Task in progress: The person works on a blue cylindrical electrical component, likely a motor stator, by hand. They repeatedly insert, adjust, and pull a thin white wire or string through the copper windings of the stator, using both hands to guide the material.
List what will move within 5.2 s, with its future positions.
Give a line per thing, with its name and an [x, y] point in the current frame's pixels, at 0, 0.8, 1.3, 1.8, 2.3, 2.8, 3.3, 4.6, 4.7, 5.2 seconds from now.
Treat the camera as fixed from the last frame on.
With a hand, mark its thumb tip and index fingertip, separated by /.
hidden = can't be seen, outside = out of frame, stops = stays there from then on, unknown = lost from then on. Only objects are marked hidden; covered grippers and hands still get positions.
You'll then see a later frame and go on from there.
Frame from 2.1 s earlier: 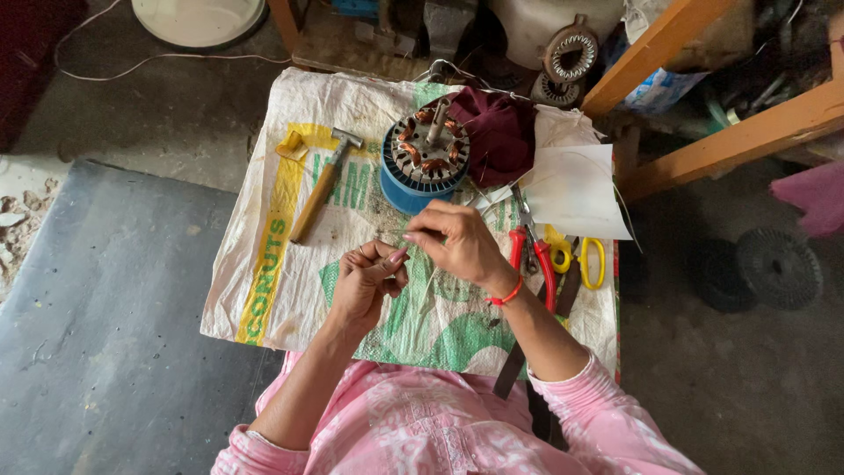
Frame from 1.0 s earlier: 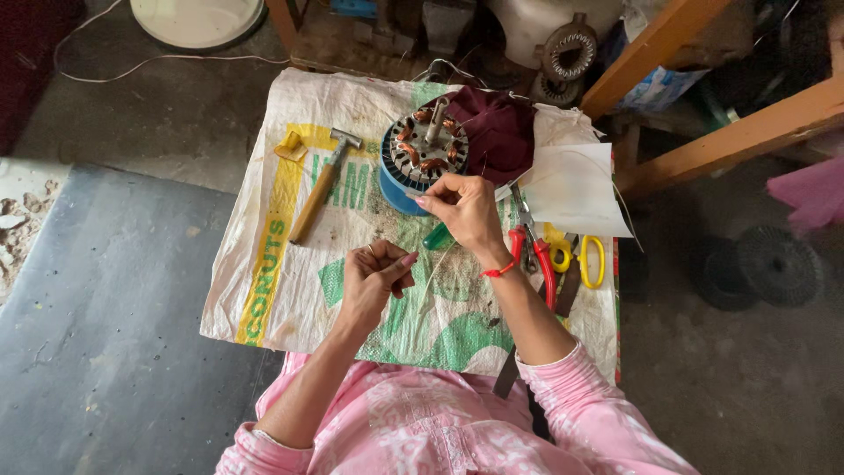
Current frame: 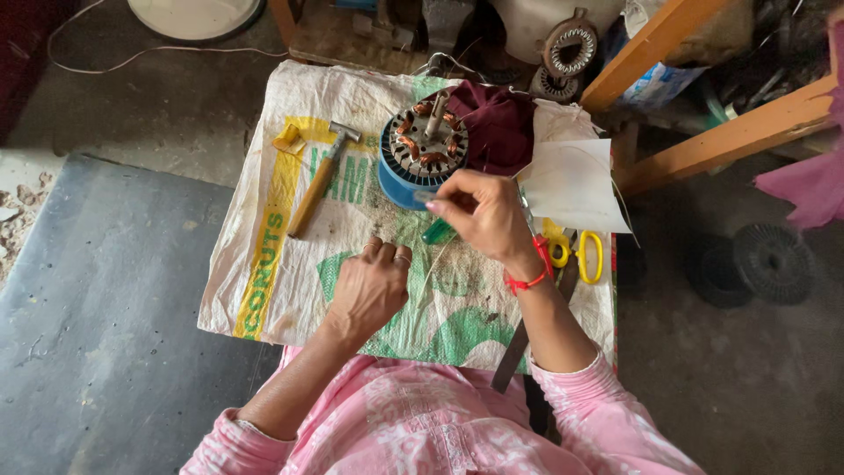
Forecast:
small steel razor blade: [425, 197] [410, 232] [412, 234] [436, 175] [461, 196] [455, 197] [424, 212] [405, 212] [409, 201] [420, 202]
thin copper lead wire: [417, 227] [408, 241] [409, 242] [419, 219] [419, 209] [418, 200] [412, 225] stops
left hand: [388, 271]/[396, 253] [397, 269]/[397, 259] [392, 274]/[398, 257] [399, 266]/[401, 254] [432, 237]/[390, 218] [410, 219]/[408, 212] [404, 238]/[406, 241] [400, 247]/[398, 254] stops
right hand: [434, 205]/[440, 206] [413, 231]/[418, 227] [415, 234]/[418, 230] [445, 180]/[450, 183] [464, 203]/[471, 207] [459, 205]/[463, 209] [425, 220]/[426, 223] [414, 210]/[408, 206] [418, 198]/[411, 196] [427, 198]/[428, 201]

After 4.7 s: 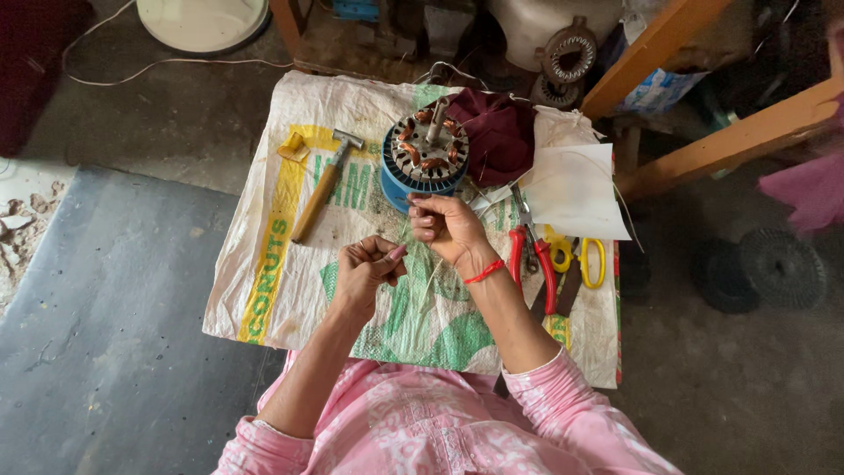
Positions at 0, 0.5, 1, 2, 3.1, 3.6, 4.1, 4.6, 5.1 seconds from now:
small steel razor blade: [410, 203] [422, 204] [437, 201] [407, 211] [421, 196] [422, 185] [408, 227] [406, 228] [404, 236]
left hand: [401, 249]/[400, 256] [402, 251]/[399, 258] [404, 248]/[402, 254] [409, 245]/[409, 250] [406, 249]/[404, 256] [397, 272]/[403, 250] [393, 276]/[398, 249] [388, 252]/[394, 249] [399, 250]/[401, 253]
right hand: [419, 200]/[412, 198] [428, 201]/[429, 203] [434, 213]/[433, 210] [411, 217]/[420, 212] [414, 199]/[420, 198] [429, 190]/[426, 180] [420, 232]/[409, 221] [411, 232]/[407, 222] [409, 232]/[411, 230]

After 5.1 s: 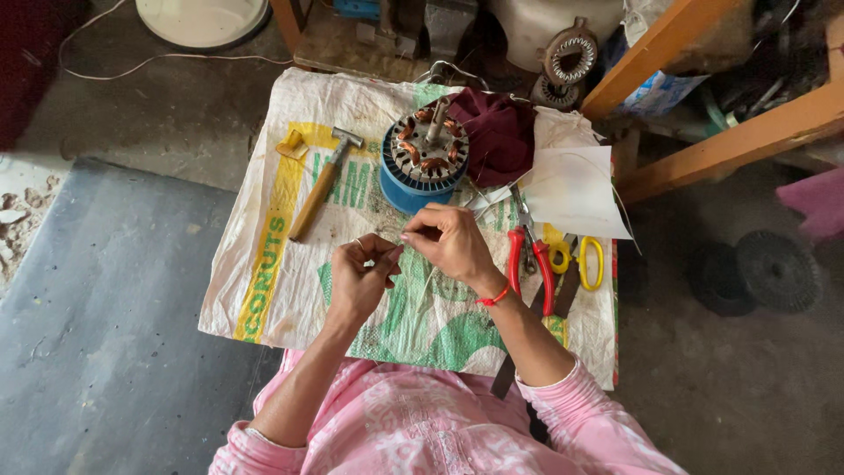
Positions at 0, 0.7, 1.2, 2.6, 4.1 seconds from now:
small steel razor blade: [402, 236] [411, 210] [425, 197] [405, 217] [413, 210]
thin copper lead wire: [401, 243] [405, 230] [408, 221] [399, 231] [408, 232]
right hand: [407, 233]/[409, 231] [414, 212]/[419, 211] [433, 202]/[437, 205] [409, 217]/[412, 218] [417, 208]/[421, 214]

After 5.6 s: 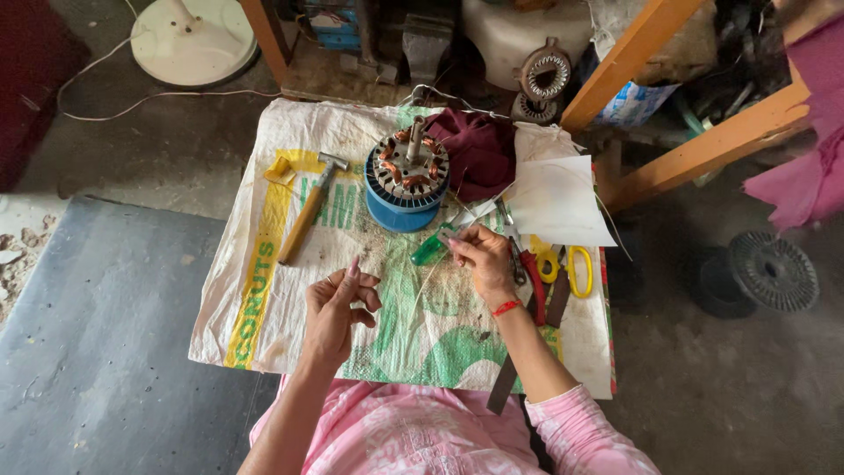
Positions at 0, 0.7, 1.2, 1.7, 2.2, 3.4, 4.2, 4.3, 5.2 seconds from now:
small steel razor blade: [444, 236] [450, 227] [451, 227] [449, 231] [449, 232] [449, 231] [446, 230] [447, 234] [464, 225]
thin copper lead wire: hidden hidden hidden [370, 177] [355, 172] [442, 213] hidden hidden [412, 229]
left hand: [354, 270]/[371, 285] [377, 189]/[381, 188] [377, 188]/[372, 171] [374, 174]/[379, 163] [344, 167]/[346, 163] [428, 225]/[433, 219] [520, 269]/[526, 245] [495, 275]/[488, 260] [404, 257]/[403, 264]
right hand: [453, 240]/[457, 242] [454, 234]/[459, 237] [456, 236]/[460, 239] [454, 237]/[460, 242] [455, 239]/[459, 243] [453, 237]/[459, 242] [487, 235]/[493, 230] [454, 239]/[458, 241] [468, 231]/[472, 235]

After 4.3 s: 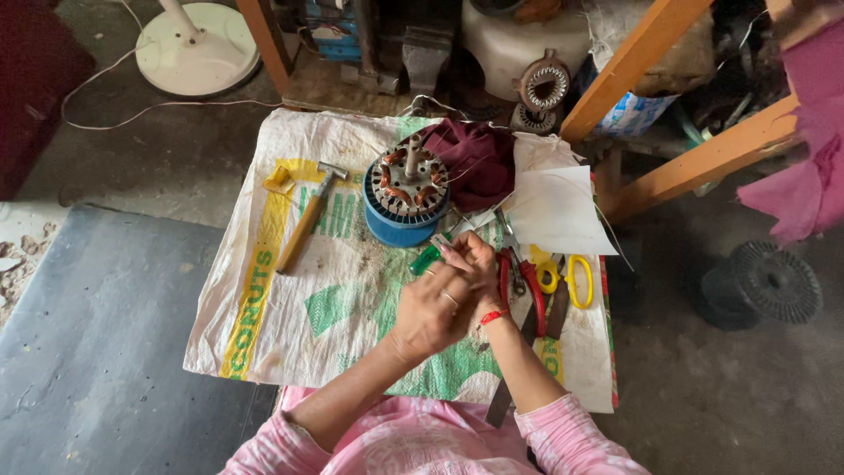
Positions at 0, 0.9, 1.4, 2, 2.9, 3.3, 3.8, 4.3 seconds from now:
small steel razor blade: [439, 241] [455, 232] [428, 211] [391, 246] [389, 220] [385, 247] [383, 263] [392, 239]
thin copper lead wire: hidden [400, 237] [385, 245] [394, 260] [392, 255] [390, 265] [389, 273] [394, 263]
left hand: [483, 285]/[476, 269] [391, 266]/[392, 273] [372, 274]/[376, 284] [389, 288]/[390, 289] [388, 291]/[388, 289] stops
right hand: [446, 247]/[450, 249] [460, 238]/[464, 243] [433, 221]/[437, 218] [393, 250]/[394, 248] [397, 224]/[398, 220] [387, 249]/[388, 246] [389, 267]/[389, 261] [395, 244]/[395, 242]

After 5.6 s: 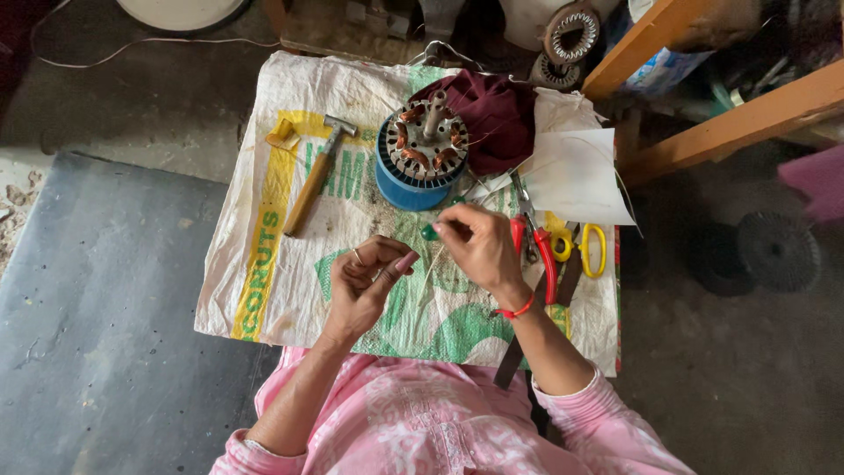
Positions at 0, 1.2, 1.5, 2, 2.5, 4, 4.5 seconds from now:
small steel razor blade: [434, 224] [411, 198] [404, 233] [403, 236] [407, 223] [414, 187] [399, 204]
thin copper lead wire: [419, 235] [413, 229] [405, 242] [405, 243] [407, 237] [389, 212] [385, 220]
left hand: [408, 264]/[412, 262] [401, 258]/[408, 261] [399, 257]/[405, 260] [397, 257]/[405, 260] [398, 257]/[406, 260] [360, 240]/[367, 240] [360, 240]/[365, 240]
right hand: [436, 222]/[438, 222] [415, 203]/[420, 211] [409, 231]/[413, 233] [407, 234]/[411, 234] [411, 219]/[415, 223] [414, 186]/[422, 199] [408, 207]/[413, 216]

